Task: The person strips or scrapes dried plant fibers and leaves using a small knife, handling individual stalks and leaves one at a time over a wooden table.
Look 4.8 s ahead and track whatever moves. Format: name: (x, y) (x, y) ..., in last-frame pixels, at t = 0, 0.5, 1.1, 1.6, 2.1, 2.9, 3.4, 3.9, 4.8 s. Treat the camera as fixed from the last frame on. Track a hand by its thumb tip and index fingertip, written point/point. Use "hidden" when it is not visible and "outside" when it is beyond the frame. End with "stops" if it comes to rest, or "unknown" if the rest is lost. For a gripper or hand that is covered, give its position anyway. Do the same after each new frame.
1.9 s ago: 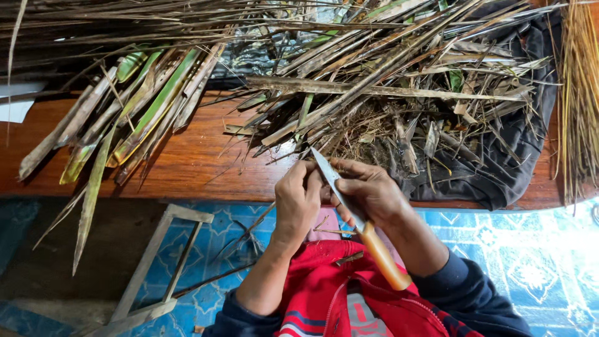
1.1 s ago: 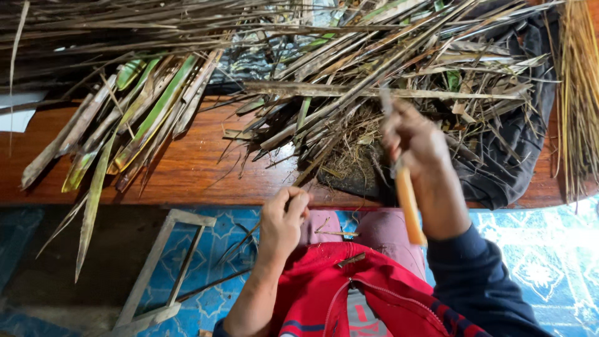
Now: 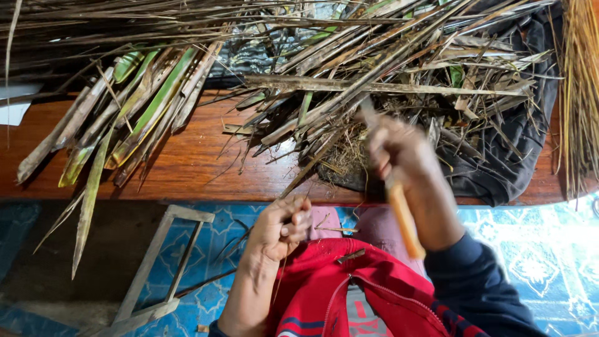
small knife with orange handle: (392, 183) (375, 197) (363, 236) (399, 175) (404, 183) (405, 177) (438, 186) (473, 177) (403, 173)
thin palm leaf midrib: (305, 204) (315, 199) (312, 200) (313, 194) (317, 194) (219, 173) (191, 130) (391, 116) (311, 172)
left hand: (302, 201)/(310, 206) (312, 202)/(319, 207) (313, 195)/(319, 198) (312, 198)/(319, 200) (324, 201)/(330, 198) (210, 165)/(225, 161) (123, 118)/(113, 102) (198, 127)/(199, 129) (292, 198)/(283, 203)
right hand: (380, 129)/(368, 129) (361, 152)/(350, 140) (333, 193)/(322, 173) (383, 129)/(371, 120) (385, 134)/(372, 125) (407, 131)/(393, 119) (446, 141)/(433, 127) (491, 149)/(492, 130) (393, 135)/(383, 102)

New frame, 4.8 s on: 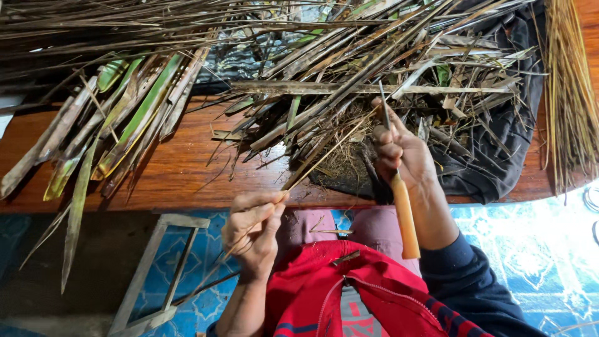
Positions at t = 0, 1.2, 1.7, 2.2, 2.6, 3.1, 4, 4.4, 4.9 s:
small knife with orange handle: (396, 173) (374, 189) (365, 236) (373, 221) (388, 174) (368, 235) (357, 199) (357, 208) (363, 214)
thin palm leaf midrib: (304, 176) (331, 198) (315, 183) (318, 181) (326, 188) (323, 179) (320, 176) (319, 171) (321, 169)
left hand: (285, 204)/(276, 210) (325, 230)/(320, 230) (307, 217)/(300, 221) (308, 219)/(302, 222) (312, 234)/(304, 238) (311, 220)/(302, 222) (345, 230)/(345, 195) (317, 170)/(321, 167) (316, 164)/(325, 167)
right hand: (385, 137)/(374, 103) (361, 156)/(344, 143) (348, 210)/(311, 172) (350, 187)/(324, 146) (371, 136)/(360, 105) (343, 197)/(319, 176) (348, 159)/(345, 145) (340, 176)/(337, 143) (341, 181)/(338, 142)

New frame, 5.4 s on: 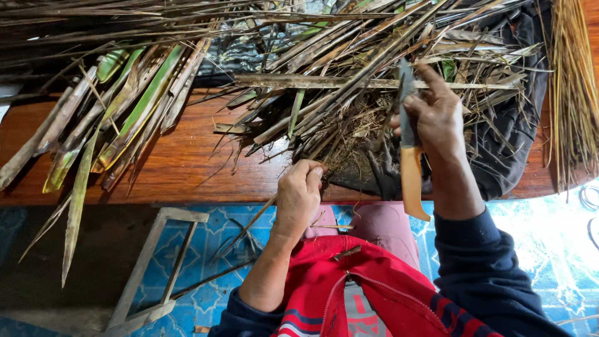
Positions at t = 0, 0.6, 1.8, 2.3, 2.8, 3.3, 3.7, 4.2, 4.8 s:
small knife with orange handle: (409, 145) (377, 213) (392, 154) (391, 199) (375, 212) (381, 192) (377, 176) (382, 196) (409, 140)
thin palm leaf midrib: (314, 167) (318, 162) (324, 177) (309, 170) (314, 171) (306, 168) (322, 167) (313, 154) (319, 174)
left hand: (318, 168)/(324, 170) (323, 155)/(328, 156) (319, 179)/(320, 186) (314, 177)/(320, 181) (323, 176)/(330, 181) (307, 176)/(316, 182) (318, 169)/(326, 175) (308, 161)/(318, 166) (314, 179)/(322, 183)
right hand: (407, 98)/(418, 65) (348, 174)/(337, 146) (378, 105)/(372, 98) (370, 160)/(364, 129) (352, 170)/(342, 153) (365, 147)/(358, 120) (361, 135)/(352, 134) (354, 152)/(343, 130) (397, 99)/(390, 76)

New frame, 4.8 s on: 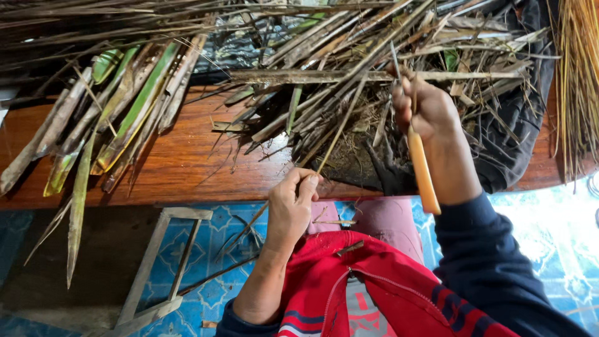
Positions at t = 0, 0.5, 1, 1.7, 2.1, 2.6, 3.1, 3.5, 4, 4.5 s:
small knife with orange handle: (412, 133) (376, 191) (399, 166) (413, 143) (372, 225) (408, 143) (370, 213) (413, 162) (379, 197) (372, 228)
thin palm leaf midrib: (320, 170) (323, 160) (305, 171) (309, 174) (316, 164) (312, 183) (319, 181) (301, 180) (312, 178) (305, 186)
left hand: (315, 176)/(324, 180) (321, 163)/(323, 166) (301, 175)/(301, 181) (302, 182)/(303, 190) (321, 167)/(317, 173) (306, 187)/(306, 193) (318, 183)/(317, 188) (298, 189)/(302, 195) (311, 182)/(313, 190) (308, 190)/(315, 198)
right hand: (400, 91)/(391, 68) (353, 149)/(344, 134) (381, 120)/(376, 101) (401, 100)/(391, 84) (345, 184)/(336, 153) (398, 98)/(388, 91) (348, 171)/(338, 167) (399, 118)/(385, 93) (357, 156)/(345, 136) (345, 187)/(332, 155)

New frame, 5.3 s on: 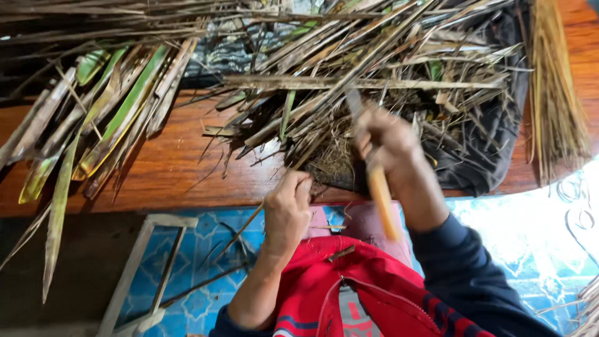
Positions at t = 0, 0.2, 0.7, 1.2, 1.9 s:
small knife with orange handle: (373, 166) (380, 175) (390, 157) (358, 206) (382, 160)
right hand: (360, 125)/(355, 114) (362, 134)/(356, 115) (373, 115)/(370, 113) (333, 165)/(327, 158) (366, 122)/(360, 108)

